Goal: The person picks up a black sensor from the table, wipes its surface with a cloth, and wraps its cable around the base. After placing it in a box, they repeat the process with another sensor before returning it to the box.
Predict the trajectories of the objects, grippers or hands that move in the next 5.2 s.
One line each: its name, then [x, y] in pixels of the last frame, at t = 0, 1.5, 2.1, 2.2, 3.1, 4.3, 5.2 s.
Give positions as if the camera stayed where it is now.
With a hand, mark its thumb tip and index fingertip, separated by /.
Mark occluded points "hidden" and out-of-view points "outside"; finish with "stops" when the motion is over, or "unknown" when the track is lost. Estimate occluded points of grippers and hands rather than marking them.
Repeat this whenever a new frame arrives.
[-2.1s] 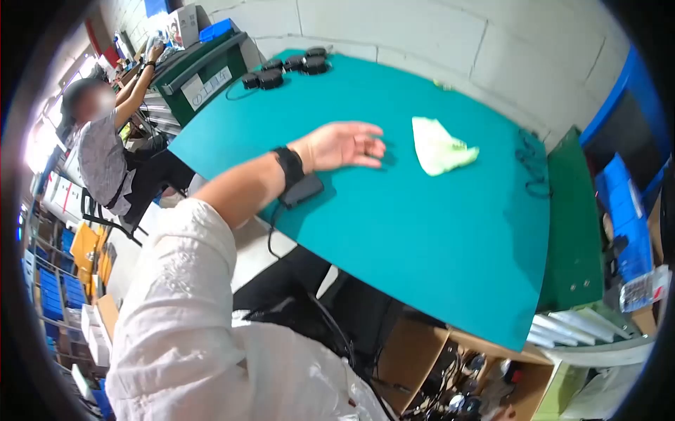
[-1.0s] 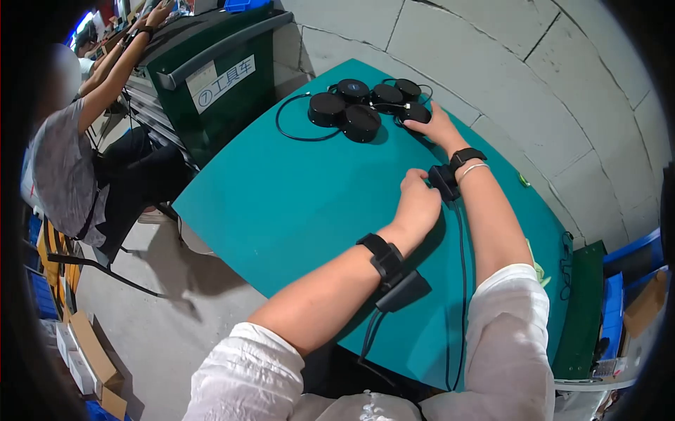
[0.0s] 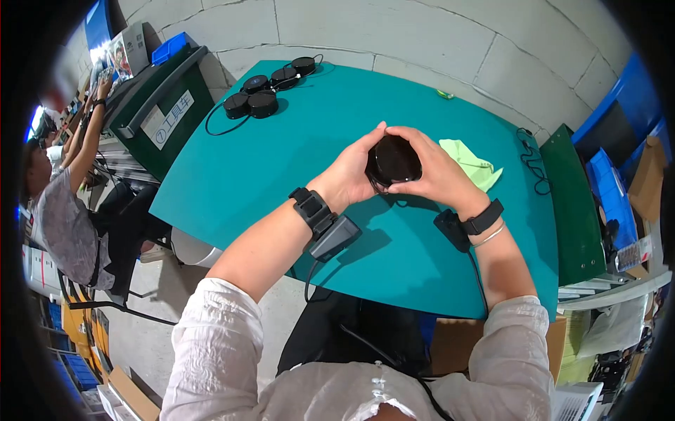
light green cloth: [471, 165] [405, 155] [411, 155] [409, 168] [470, 156] stops
round black sensor with cable: [394, 160] [382, 170] [386, 173] [389, 174] [416, 186] [429, 219] [435, 203]
left hand: [374, 120]/[406, 139] [379, 136]/[404, 145] [384, 142]/[416, 144] [389, 152]/[418, 156] [402, 137]/[441, 165] [429, 166]/[457, 201] [426, 162]/[449, 177]
right hand: [391, 191]/[390, 132] [409, 216]/[396, 170] [420, 198]/[395, 175] [420, 206]/[391, 186] [478, 155]/[483, 136] [442, 180]/[444, 180] [454, 159]/[442, 153]

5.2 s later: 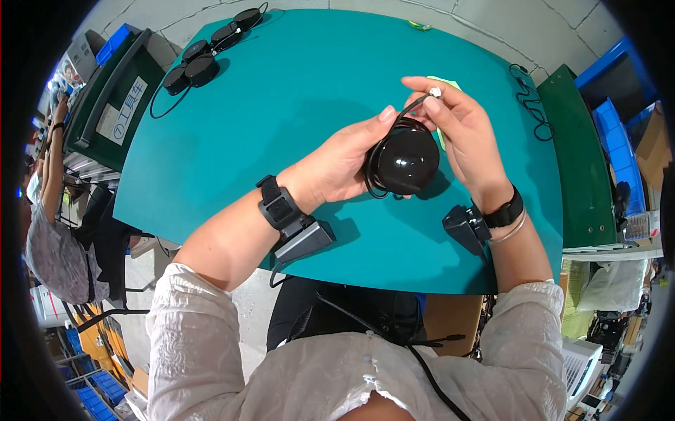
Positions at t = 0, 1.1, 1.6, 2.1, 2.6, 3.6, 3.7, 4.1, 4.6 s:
light green cloth: [446, 84] [446, 84] [446, 84] [446, 84] [446, 84] [446, 84] [446, 84] [448, 117] [320, 125]
round black sensor with cable: [404, 159] [401, 170] [400, 162] [400, 162] [398, 163] [394, 153] [388, 143] [368, 118] [376, 98]
left hand: [385, 104]/[424, 121] [385, 104]/[421, 141] [390, 104]/[424, 133] [389, 104]/[422, 130] [392, 108]/[424, 137] [373, 93]/[424, 126] [365, 86]/[417, 112] [332, 83]/[386, 89] [339, 90]/[379, 101]
right hand: [426, 97]/[408, 90] [415, 108]/[396, 109] [417, 103]/[414, 100] [419, 103]/[420, 97] [417, 102]/[419, 106] [421, 102]/[415, 81] [424, 106]/[418, 79] [456, 121]/[459, 113] [364, 179]/[342, 126]

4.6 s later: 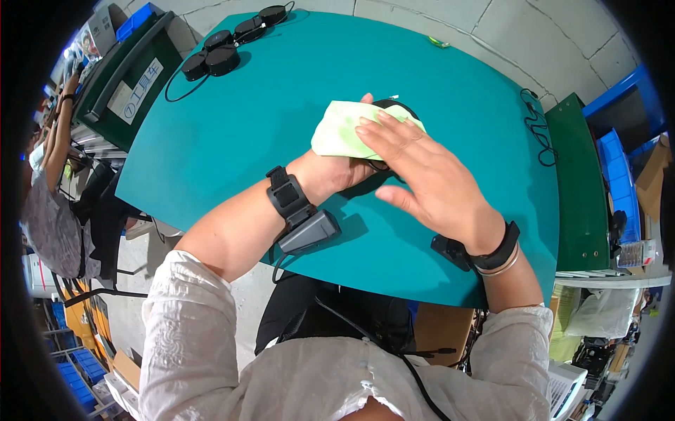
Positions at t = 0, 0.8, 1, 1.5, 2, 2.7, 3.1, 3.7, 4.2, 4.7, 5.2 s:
light green cloth: [353, 128] [352, 107] [370, 105] [404, 94] [382, 124] [401, 142] [381, 136] [383, 136] [450, 135] [513, 172] [513, 172]
round black sensor with cable: [394, 109] [382, 87] [383, 97] [386, 120] [396, 160] [369, 100] [396, 108] [395, 103] [413, 150] [397, 143] [396, 172]
left hand: [361, 97]/[396, 113] [339, 81]/[382, 80] [364, 91]/[408, 98] [361, 88]/[397, 93] [384, 112]/[413, 124] [336, 74]/[388, 86] [366, 85]/[398, 101] [377, 85]/[401, 103] [394, 104]/[432, 125] [378, 99]/[425, 120] [399, 111]/[435, 154]
right hand: [378, 185]/[363, 132] [374, 191]/[350, 144] [371, 198]/[357, 134] [412, 150]/[407, 108] [400, 151]/[390, 126] [412, 151]/[404, 109] [398, 169]/[372, 142] [404, 166]/[380, 141] [469, 126]/[452, 112] [452, 133]/[437, 116] [439, 134]/[425, 123]

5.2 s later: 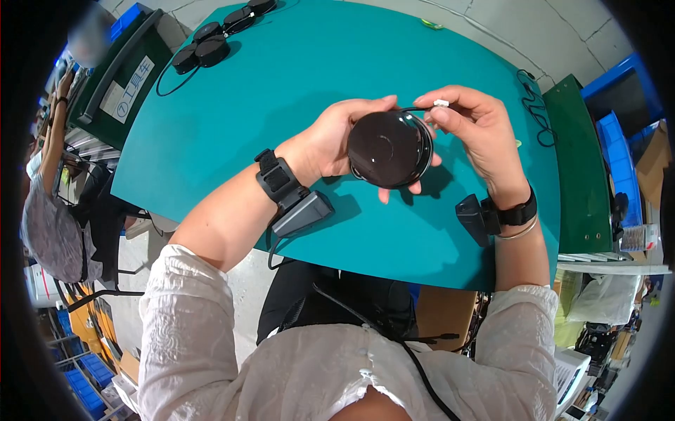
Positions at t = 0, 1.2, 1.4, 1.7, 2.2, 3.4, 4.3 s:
round black sensor with cable: [389, 149] [395, 165] [394, 145] [398, 148] [400, 155] [394, 126] hidden
left hand: [389, 87]/[429, 131] [405, 120]/[431, 156] [391, 93]/[426, 119] [396, 99]/[424, 115] [405, 109]/[426, 126] [362, 76]/[403, 96] [363, 57]/[416, 87]
right hand: [432, 108]/[417, 98] [420, 109]/[420, 105] [431, 98]/[417, 91] [431, 94]/[420, 92] [424, 99]/[425, 103] [392, 147]/[406, 66] [539, 169]/[555, 98]

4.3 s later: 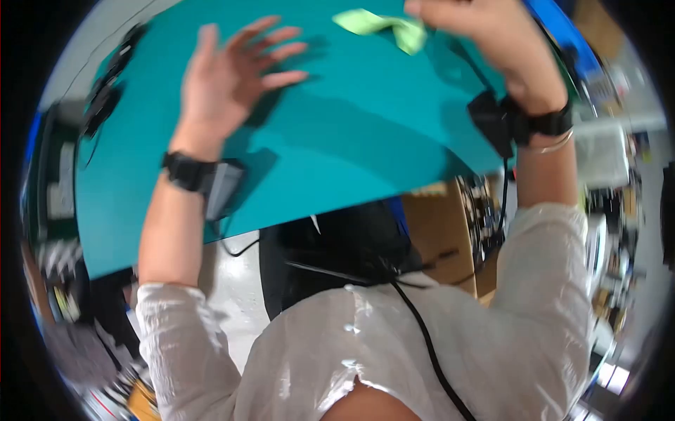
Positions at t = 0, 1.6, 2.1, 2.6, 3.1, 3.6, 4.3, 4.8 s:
round black sensor with cable: [107, 102] [107, 102] [107, 102] [107, 102] [107, 102] [105, 103] [190, 64] [264, 75]
left hand: [206, 25]/[279, 21] [179, 75]/[204, 64] unknown
right hand: [418, 12]/outside [487, 234]/[504, 226] unknown

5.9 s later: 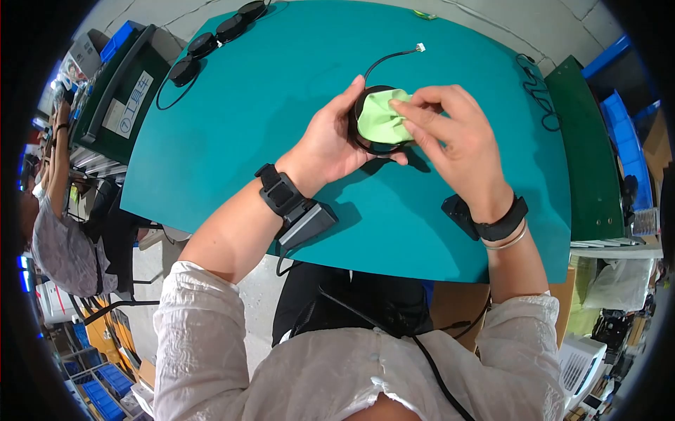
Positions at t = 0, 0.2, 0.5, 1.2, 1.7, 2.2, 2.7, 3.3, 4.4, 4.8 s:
light green cloth: [384, 117] [367, 106] [382, 105] [360, 127] [361, 125] [364, 123] [414, 118] [464, 124] stops
round black sensor with cable: [378, 122] [371, 122] [362, 123] [356, 106] [352, 95] [348, 100] [377, 133] [344, 120] [366, 96] [360, 92]
left hand: [354, 76]/[402, 93] [347, 80]/[392, 92] [350, 82]/[393, 89] [347, 83]/[384, 92] [342, 84]/[381, 91] [338, 80]/[377, 89] [360, 82]/[404, 96] [337, 66]/[391, 70] [336, 60]/[398, 81] [326, 57]/[398, 77]
right hand: [413, 126]/[403, 105] [387, 162]/[362, 130] [395, 139]/[383, 103] [385, 174]/[364, 126] [386, 169]/[366, 124] [392, 151]/[378, 114] [433, 111]/[421, 95] [472, 115]/[470, 114] stops

